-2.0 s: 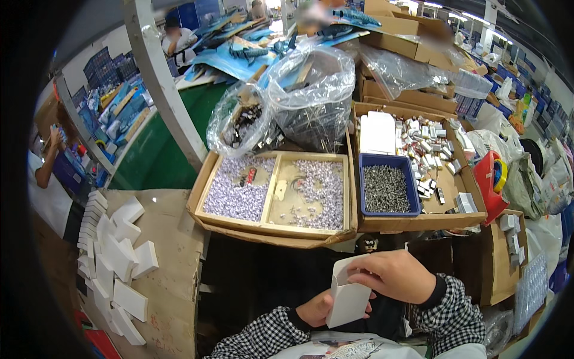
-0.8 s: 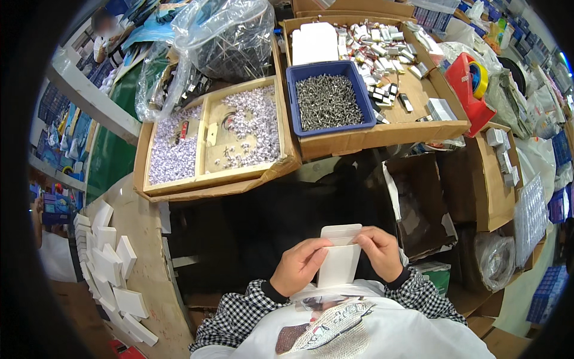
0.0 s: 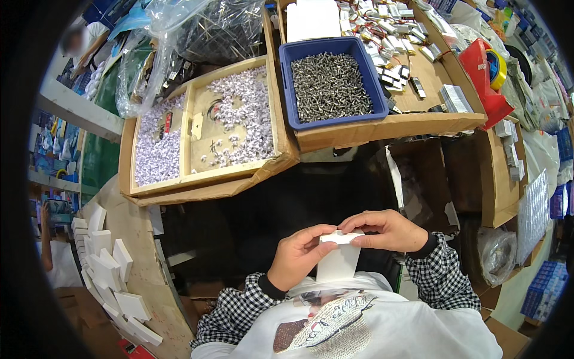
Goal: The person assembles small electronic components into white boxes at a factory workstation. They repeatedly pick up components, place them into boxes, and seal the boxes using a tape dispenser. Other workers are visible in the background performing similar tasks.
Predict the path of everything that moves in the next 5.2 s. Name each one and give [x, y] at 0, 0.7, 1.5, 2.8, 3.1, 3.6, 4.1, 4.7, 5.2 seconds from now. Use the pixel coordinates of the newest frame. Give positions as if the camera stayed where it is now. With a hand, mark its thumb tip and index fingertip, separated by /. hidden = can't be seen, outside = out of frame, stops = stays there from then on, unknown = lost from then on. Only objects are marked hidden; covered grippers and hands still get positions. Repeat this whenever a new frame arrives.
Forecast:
white cardboard box: [339, 256] [342, 263] [337, 262] [339, 259] [338, 259] [336, 255] [319, 252] [327, 235] [302, 250]
piece of clear tape: hidden hidden hidden [508, 91] [505, 106] [439, 165] [336, 230] hidden hidden
left hand: [332, 247]/[334, 229] [336, 261]/[339, 235] [327, 259]/[333, 245] [329, 246]/[331, 238] [328, 247]/[330, 238] [336, 247]/[339, 231] [320, 251]/[318, 232] [330, 253]/[332, 234] [297, 222]/[296, 218]
right hand: [356, 243]/[344, 232] [355, 246]/[350, 237] [355, 258]/[351, 244] [519, 97]/[511, 99] [515, 113]/[508, 114] [501, 121]/[496, 115] [343, 235]/[340, 221] [333, 239]/[334, 221] [312, 238]/[305, 224]

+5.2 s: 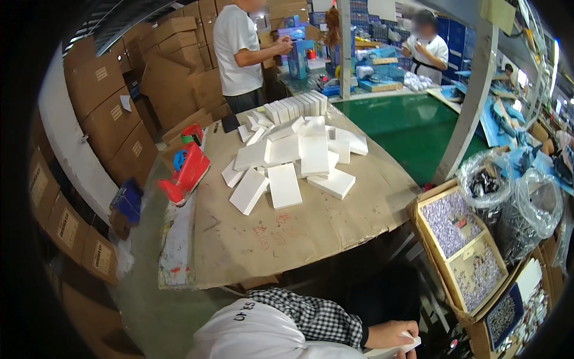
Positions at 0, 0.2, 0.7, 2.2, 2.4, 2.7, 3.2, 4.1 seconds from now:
white cardboard box: [395, 348] [395, 288] [266, 100] [289, 108] hidden hidden hidden hidden
white cardboard box: hidden hidden hidden hidden hidden [538, 272] [522, 282] [467, 327]
left hand: [413, 338]/[413, 336] [399, 270]/[406, 257] [269, 110]/[268, 94] unknown
right hand: [401, 350]/[404, 342] [404, 345]/[406, 336] [388, 346]/[386, 342] outside/[401, 358] outside/[421, 357] [492, 342]/[495, 336] [524, 283]/[523, 301] [468, 337]/[464, 333]

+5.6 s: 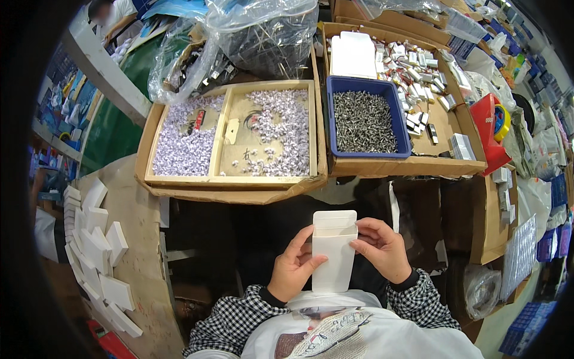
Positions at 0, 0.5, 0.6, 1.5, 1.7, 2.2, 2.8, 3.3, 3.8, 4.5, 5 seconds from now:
white cardboard box: [334, 255] [329, 266] [329, 266] [337, 264] [337, 255] [334, 259] [319, 262] [318, 265] [326, 260] [321, 261] [314, 263]
left hand: [323, 259]/[314, 229] [315, 261]/[315, 253] [314, 257]/[315, 249] [345, 270]/[323, 229] [359, 277]/[319, 220] [353, 279]/[317, 228] [308, 263]/[307, 240] [307, 260]/[307, 243] [312, 248]/[307, 234] [306, 246]/[305, 229] [299, 246]/[298, 229]
right hand: [353, 243]/[354, 222] [350, 257]/[348, 244] [349, 258]/[343, 242] [344, 249]/[337, 235] [341, 240]/[336, 230] [343, 242]/[337, 233] [333, 257]/[327, 235] [335, 255]/[332, 241] [404, 213]/[406, 201] [510, 147]/[502, 149] [514, 144]/[508, 147]

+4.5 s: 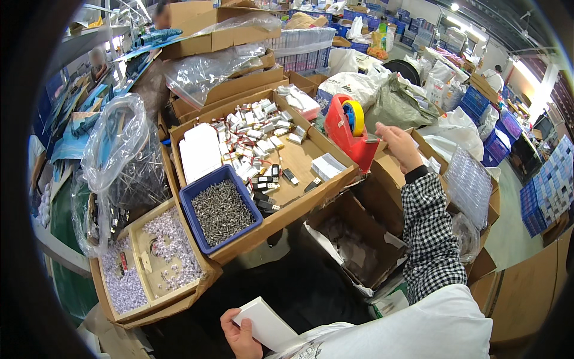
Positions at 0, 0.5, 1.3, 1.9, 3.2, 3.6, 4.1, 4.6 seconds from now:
piece of clear tape: hidden [368, 124] [372, 142] [373, 148] [267, 309] [274, 297] [270, 309] [264, 315]
left hand: [247, 320]/[239, 308] [242, 322]/[233, 311] [237, 319]/[230, 308] [237, 318]/[229, 307] [266, 325]/[252, 313] [271, 326]/[262, 310] [269, 322]/[257, 307] [270, 323]/[252, 304]
right hand: [377, 128]/[373, 133] [377, 123]/[375, 130] [382, 146]/[377, 147] [380, 153]/[375, 152] [272, 307]/[268, 297] [281, 295]/[278, 283] [276, 304]/[272, 292] [266, 310]/[265, 297]

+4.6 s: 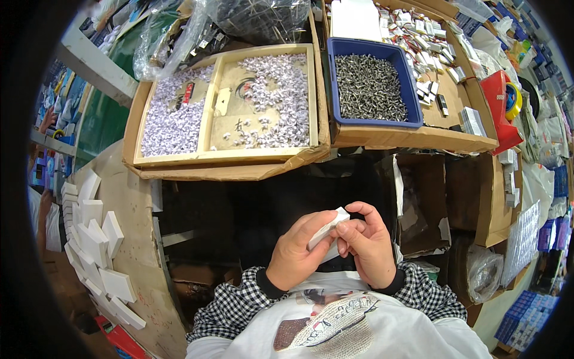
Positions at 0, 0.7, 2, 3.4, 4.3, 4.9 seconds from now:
white cardboard box: [328, 233] [326, 241] [347, 231] [334, 222] [338, 229] [336, 234]
folded white paper leaflet: hidden [473, 121] [468, 124] [444, 88] [369, 196] [350, 211]
small silver battery with wires: hidden hidden hidden [432, 69] [392, 182] [343, 218]
left hand: [331, 241]/[331, 211] [325, 236]/[323, 221] [347, 262]/[346, 211] [330, 251]/[330, 207] [309, 223]/[351, 217] [311, 231]/[349, 220]
right hand: [344, 226]/[347, 209] [329, 242]/[333, 216] [473, 123]/[467, 109] [440, 82]/[433, 79] [394, 197]/[392, 173] [374, 218]/[365, 192]

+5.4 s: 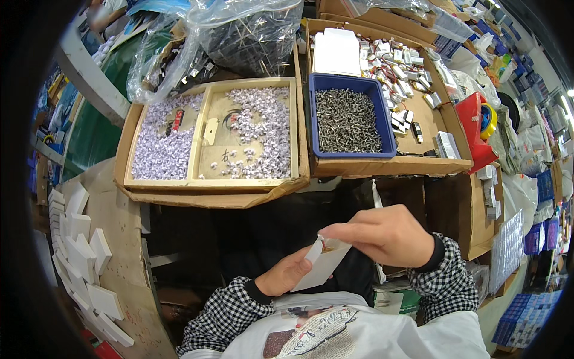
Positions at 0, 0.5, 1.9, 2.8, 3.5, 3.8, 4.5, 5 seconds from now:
white cardboard box: [323, 260] [316, 257] [311, 249] [320, 246] [314, 256] [308, 264] [309, 254] [309, 253]
black USB charger: [417, 132] [417, 132] [406, 138] [327, 234] hidden hidden hidden hidden
left hand: [306, 258]/[331, 248] [286, 266]/[330, 247] [312, 267]/[324, 241] [327, 272]/[324, 235] [301, 285]/[333, 243] [297, 294]/[332, 247] [311, 280]/[327, 242] [308, 279]/[329, 250]
right hand: [349, 246]/[329, 231] [418, 160]/[413, 151] [416, 142]/[413, 136] [357, 233]/[353, 225] [350, 216]/[348, 203] [388, 196]/[390, 187] [491, 131]/[488, 128] [344, 125]/[347, 127]

